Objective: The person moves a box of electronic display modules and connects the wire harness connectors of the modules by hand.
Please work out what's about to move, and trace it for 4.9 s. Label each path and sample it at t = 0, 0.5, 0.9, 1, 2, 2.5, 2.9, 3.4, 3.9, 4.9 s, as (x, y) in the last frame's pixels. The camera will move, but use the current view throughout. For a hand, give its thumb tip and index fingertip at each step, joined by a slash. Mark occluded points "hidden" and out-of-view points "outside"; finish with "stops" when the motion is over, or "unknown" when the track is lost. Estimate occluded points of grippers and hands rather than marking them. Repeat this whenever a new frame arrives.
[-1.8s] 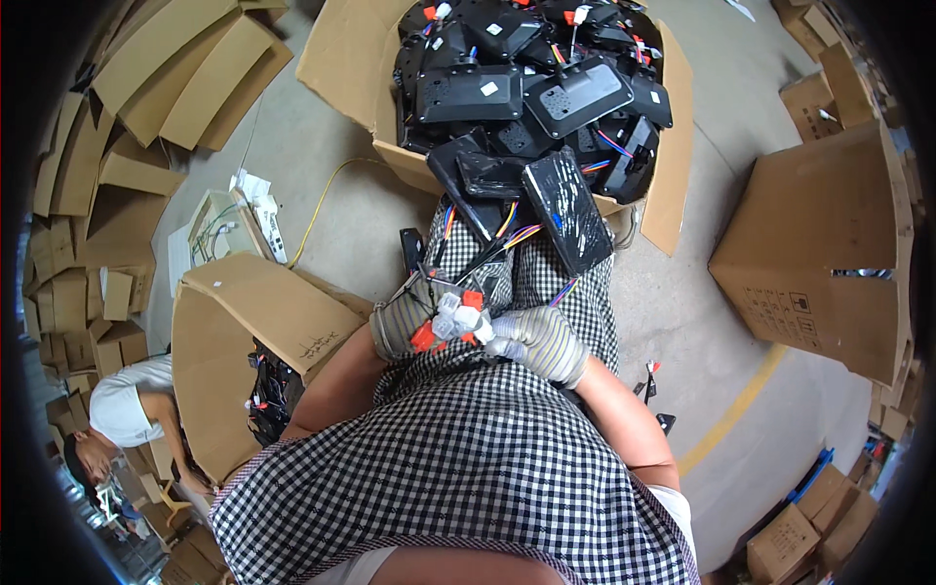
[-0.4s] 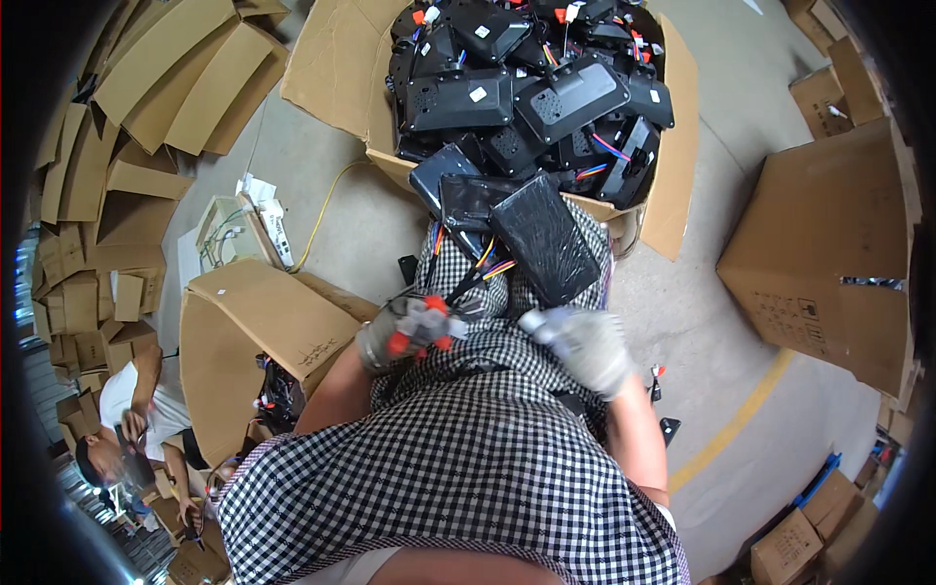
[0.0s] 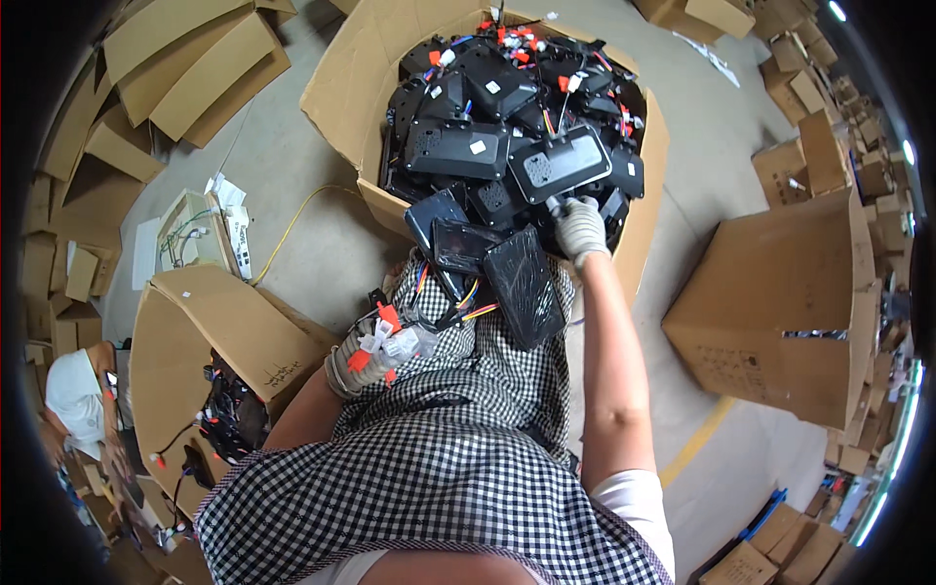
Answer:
bunch of black display modules with wires: (468, 271) (462, 270) (428, 242) (418, 248) (419, 276) (406, 292) (408, 293) (405, 297) (415, 299) (400, 283)
white test connector with cable: (554, 205) (608, 238) (497, 313) (506, 277) (516, 317) (481, 349) (471, 366) (462, 383) (548, 237) (446, 344)
black display module with wires: (603, 216) (566, 225) (520, 261) (492, 243) (503, 242) (494, 245) (494, 244) (493, 265) (496, 267) (475, 256)
black display module with wires: (560, 162) (560, 162) (560, 162) (560, 162) (560, 162) (560, 162) (560, 162) (560, 162) (560, 162) (543, 257)
left hand: (388, 327)/(421, 334) (439, 311)/(460, 297) (366, 210)/(396, 195) (334, 221)/(365, 208) (428, 306)/(470, 309) (459, 362)/(455, 339) (448, 370)/(455, 366) (443, 399)/(451, 387) (410, 343)/(426, 352) (431, 325)/(443, 284)
right hand: (554, 208)/(561, 211) (596, 254)/(575, 246) (495, 325)/(491, 310) (506, 295)/(501, 279) (526, 322)/(515, 339) (503, 344)/(485, 370) (483, 363)/(478, 384) (469, 379)/(467, 392) (559, 243)/(544, 258) (465, 355)/(462, 339)

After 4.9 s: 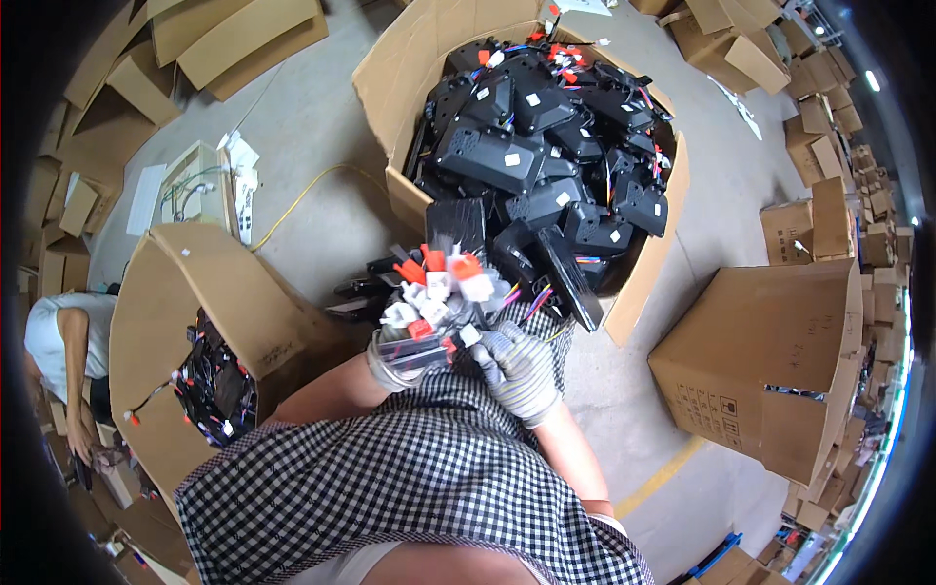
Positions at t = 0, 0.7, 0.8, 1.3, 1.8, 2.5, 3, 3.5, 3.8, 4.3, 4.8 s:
bunch of black display modules with wires: (439, 271) (431, 278) (427, 279) (417, 301) (413, 318) (419, 318) (435, 295) (451, 275) (464, 261) (392, 228) (149, 340)
white test connector with cable: (469, 336) (500, 323) (484, 348) (491, 352) (479, 375) (614, 181) (607, 184) (457, 341) (478, 327) (645, 272) (545, 246)
black display module with wires: (567, 276) (540, 273) (534, 276) (533, 281) (527, 290) (532, 289) (541, 281) (521, 289) (526, 287) hidden hidden
black display module with wires: hidden (588, 231) (588, 231) (588, 231) (588, 231) (588, 231) (590, 235) (569, 257) (556, 270) (529, 298) (511, 248)
left hand: (461, 315)/(478, 280) (442, 311)/(454, 292) (447, 320)/(461, 303) (453, 340)/(470, 323) (423, 344)/(434, 346) (443, 350)/(470, 360) (438, 317)/(442, 313) (485, 268)/(498, 246) (520, 241)/(528, 233) (338, 153)/(340, 124) unknown
right hand: (485, 350)/(485, 335) (512, 334)/(510, 316) (511, 349)/(507, 330) (520, 358)/(509, 339) (512, 382)/(497, 367) (617, 188)/(618, 199) (608, 196)/(593, 203) (479, 348)/(483, 343) (489, 347)/(493, 336) (641, 281)/(618, 273) (545, 257)/(532, 250)

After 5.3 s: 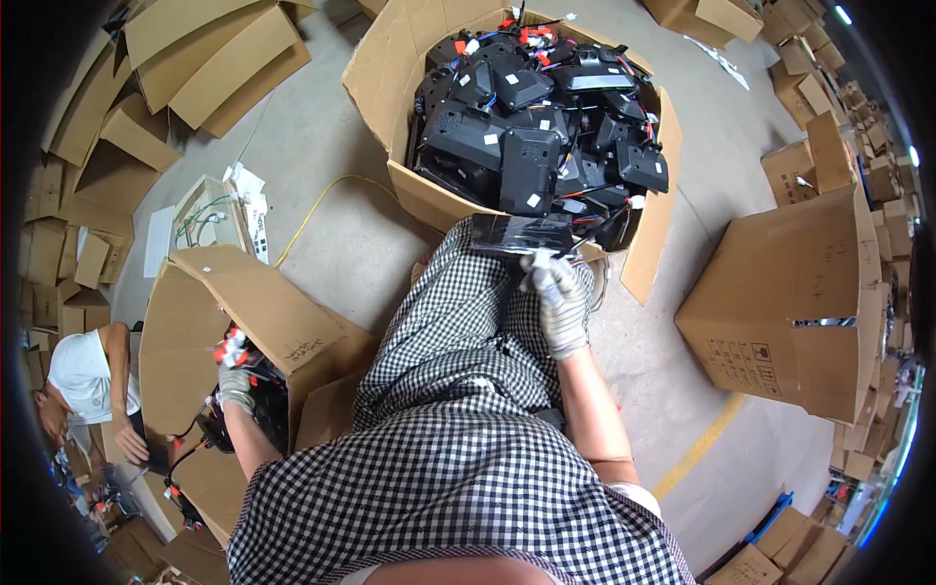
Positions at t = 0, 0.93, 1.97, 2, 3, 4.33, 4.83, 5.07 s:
white test connector with cable: (541, 263) (592, 294) (524, 344) (525, 343) (587, 122) (512, 327) (497, 357) (492, 361)
black display module with wires: (521, 234) (511, 247) (511, 248) (512, 247) (515, 245) (476, 243) stops
left hand: (242, 354)/(240, 347) (524, 278)/(539, 273) (509, 338)/(526, 322) (507, 338)/(524, 322) (500, 310)/(501, 307) (489, 328)/(492, 303) (491, 380)/(498, 369) (484, 382)/(487, 373)
right hand: (539, 272)/(528, 265) (586, 306)/(576, 306) (534, 342)/(519, 361) (533, 341)/(519, 360) (587, 127)/(578, 126) (534, 326)/(525, 346) (515, 352)/(504, 368) (506, 362)/(497, 367)

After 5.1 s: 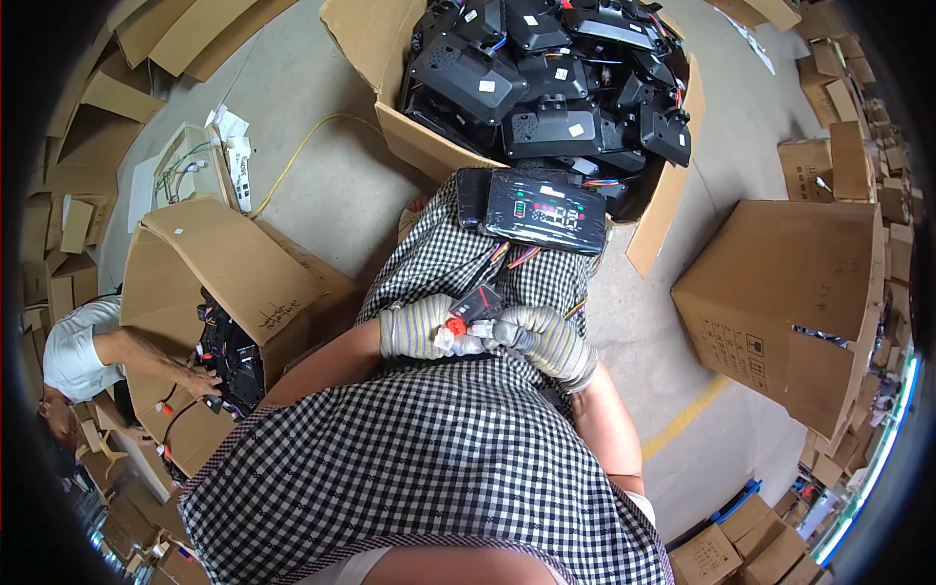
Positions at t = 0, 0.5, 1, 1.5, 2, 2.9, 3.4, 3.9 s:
white test connector with cable: (484, 329) (642, 164) (645, 142) (622, 107) (493, 239) (550, 266) (540, 291) (500, 337)
bunch of black display modules with wires: (543, 212) (546, 214) (545, 201) (529, 201) (524, 213) (515, 225) (522, 224) (517, 239)
black display module with wires: hidden hidden hidden (625, 150) (617, 216) (592, 232) (591, 238) (581, 251)
left hand: (474, 347)/(478, 337) (453, 329)/(474, 317) (463, 334)/(481, 312) (448, 309)/(453, 296) (444, 220)/(465, 200) (488, 264)/(490, 239) (489, 298)/(484, 260) (456, 352)/(447, 322)
right hand: (500, 331)/(489, 335) (647, 159)/(632, 157) (637, 138)/(632, 134) (615, 103)/(607, 103) (508, 257)/(508, 245) (571, 269)/(539, 293) (556, 296)/(542, 317) (517, 342)/(512, 342)

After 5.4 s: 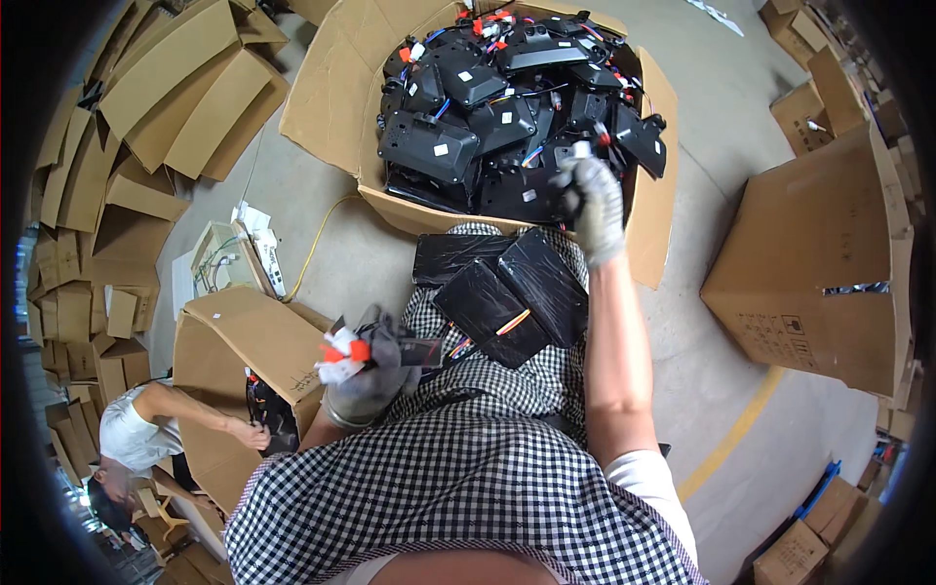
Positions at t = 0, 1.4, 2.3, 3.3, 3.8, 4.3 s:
white test connector with cable: (581, 151) (514, 375) hidden (539, 303) (602, 121) (587, 113)
bunch of black display modules with wires: (494, 292) (491, 291) (502, 312) (492, 304) (495, 308) (463, 303)
black display module with wires: (526, 190) (561, 220) (486, 259) (488, 273) (492, 248) (464, 253)
black display module with wires: hidden (512, 198) (512, 198) (512, 198) (512, 198) (534, 196)
left hand: (393, 356)/(392, 342) (485, 399)/(485, 370) (531, 410)/(519, 404) (507, 392)/(505, 389) (435, 366)/(451, 372) (404, 356)/(421, 329)
right hand: (581, 168)/(569, 170) (525, 380)/(525, 388) (534, 292)/(515, 256) (544, 332)/(539, 310) (595, 153)/(590, 149) (590, 134)/(574, 144)

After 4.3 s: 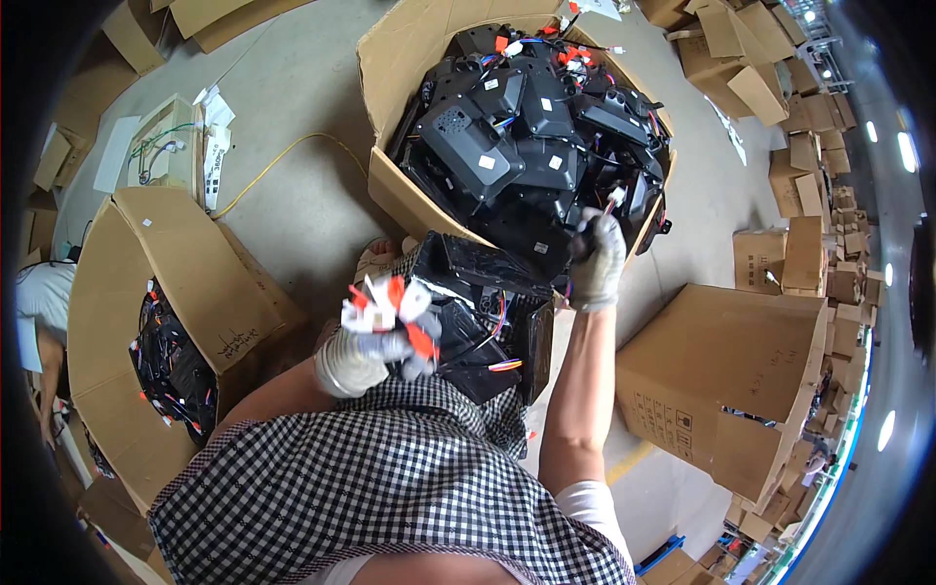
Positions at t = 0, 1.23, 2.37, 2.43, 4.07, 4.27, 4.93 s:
white test connector with cable: (616, 197) (502, 317) (467, 383) (467, 388) (651, 202) (640, 183) (671, 239)
bunch of black display modules with wires: (475, 314) (461, 289) (461, 300) (466, 299) (99, 302) (120, 333) (182, 337)
black display module with wires: (534, 238) (515, 259) (485, 235) (490, 236) hidden hidden hidden
black display module with wires: (654, 227) (654, 227) (654, 227) (654, 227) hidden (639, 220) (650, 261)
left hand: (398, 344)/(420, 323) (403, 309)/(412, 296) (402, 376)/(408, 358) (405, 366)/(412, 348) unknown
right hand: (610, 215)/(590, 214) (512, 330)/(483, 339) (487, 372)/(472, 395) (489, 377)/(471, 400) (653, 200)/(653, 206) (628, 182)/(632, 186) (662, 245)/(656, 251)

